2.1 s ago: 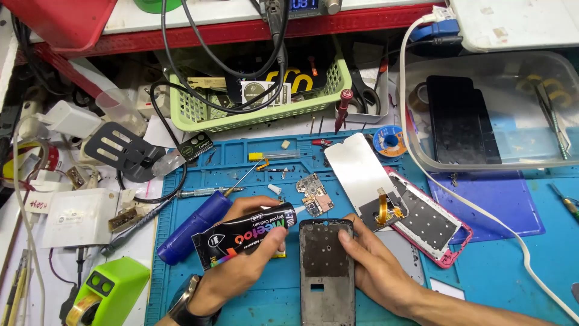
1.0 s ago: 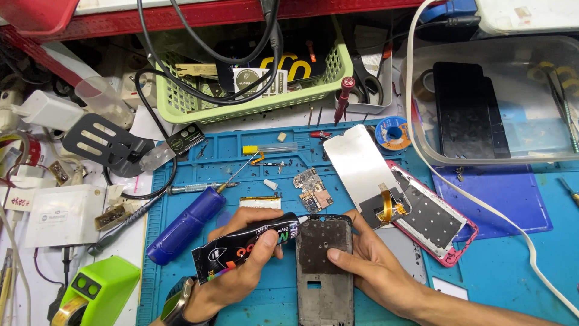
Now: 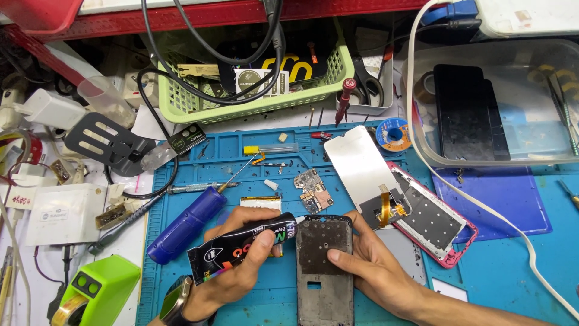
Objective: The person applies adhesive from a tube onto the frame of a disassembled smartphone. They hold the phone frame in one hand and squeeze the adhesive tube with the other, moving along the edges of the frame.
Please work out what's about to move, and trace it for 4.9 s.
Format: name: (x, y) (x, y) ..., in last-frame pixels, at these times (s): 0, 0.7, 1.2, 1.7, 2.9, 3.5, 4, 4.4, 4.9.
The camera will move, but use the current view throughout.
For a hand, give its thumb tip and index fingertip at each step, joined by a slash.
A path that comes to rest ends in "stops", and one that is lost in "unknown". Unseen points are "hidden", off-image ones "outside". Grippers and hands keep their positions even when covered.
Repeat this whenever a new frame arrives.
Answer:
left hand: (272, 233)/(275, 217) (269, 231)/(273, 218) (268, 232)/(272, 216) (268, 231)/(272, 217) (259, 232)/(266, 217) stops

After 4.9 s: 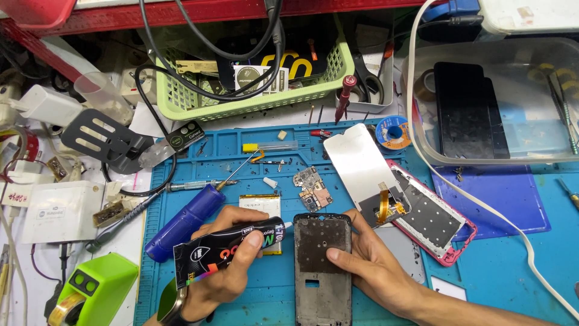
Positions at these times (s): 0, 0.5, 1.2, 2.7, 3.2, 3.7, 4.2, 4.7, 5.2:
left hand: (258, 231)/(264, 220) (256, 231)/(263, 218) (256, 230)/(263, 216) (260, 241)/(269, 229) (259, 242)/(268, 231) (259, 242)/(269, 232) (259, 241)/(269, 229) (258, 237)/(267, 226) (256, 234)/(266, 224)

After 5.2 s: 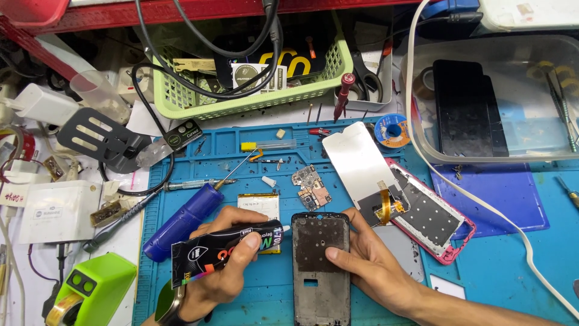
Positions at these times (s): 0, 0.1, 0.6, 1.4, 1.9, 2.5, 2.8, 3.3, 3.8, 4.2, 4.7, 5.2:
black adhesive tube: (227, 250) (227, 250) (228, 251) (231, 258) (230, 260) (231, 261) (231, 261) (230, 259) (229, 256) (230, 260) (236, 266) (235, 266)
left hand: (255, 233)/(264, 223) (255, 234)/(264, 222) (255, 236)/(266, 225) (261, 248)/(271, 238) (261, 251)/(272, 242) (262, 253)/(272, 241) (261, 253)/(273, 242) (259, 248)/(271, 237) (259, 245)/(269, 234) (260, 249)/(271, 241) (266, 261)/(276, 255) (268, 259)/(277, 254)

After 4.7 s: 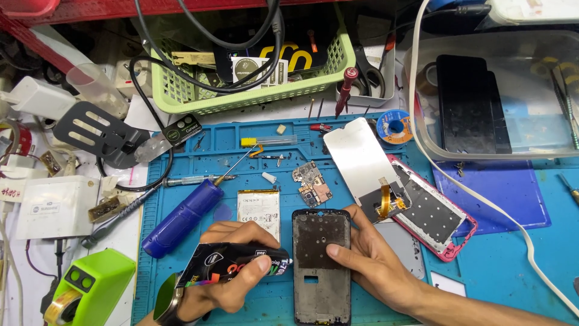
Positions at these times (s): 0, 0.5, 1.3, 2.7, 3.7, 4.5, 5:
black adhesive tube: (236, 264) (235, 263) (234, 262) (234, 261) (218, 207) (243, 216) (255, 221)
dark gray phone frame: (322, 266) (322, 266) (321, 266) (322, 266) (349, 258) (331, 223) (335, 217)
left hand: (267, 258)/(277, 252) (269, 257)/(278, 251) (266, 254)/(276, 247) (265, 254)/(276, 244) (248, 211)/(254, 195) (269, 217)/(278, 216) (278, 217)/(286, 215)
right hand: (330, 246)/(330, 223) (330, 246)/(330, 225) (331, 246)/(331, 225) (331, 246)/(331, 224) (333, 246)/(335, 217) (334, 255)/(343, 173) (334, 243)/(333, 186)

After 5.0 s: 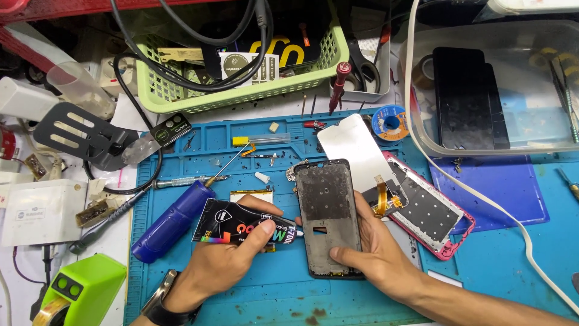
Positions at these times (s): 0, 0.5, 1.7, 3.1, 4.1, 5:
left hand: (270, 221)/(279, 218) (267, 219)/(278, 216) (265, 216)/(276, 213) (264, 215)/(276, 212) (260, 214)/(274, 211) (258, 211)/(272, 205)

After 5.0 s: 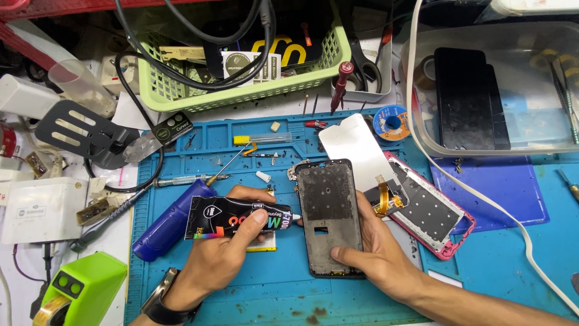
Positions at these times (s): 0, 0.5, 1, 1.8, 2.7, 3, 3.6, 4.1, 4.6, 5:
black adhesive tube: (239, 217) (238, 217) (242, 220) (252, 235) (252, 234) (252, 235) (252, 235) (252, 235) (250, 232) (248, 230)
left hand: (260, 210)/(274, 204) (259, 208)/(272, 204) (264, 215)/(276, 211) (277, 233)/(288, 233) (276, 232)/(288, 230) (276, 233)/(289, 231) (277, 232)/(289, 231) (276, 232)/(288, 231) (276, 230)/(287, 227) (273, 227)/(285, 224)

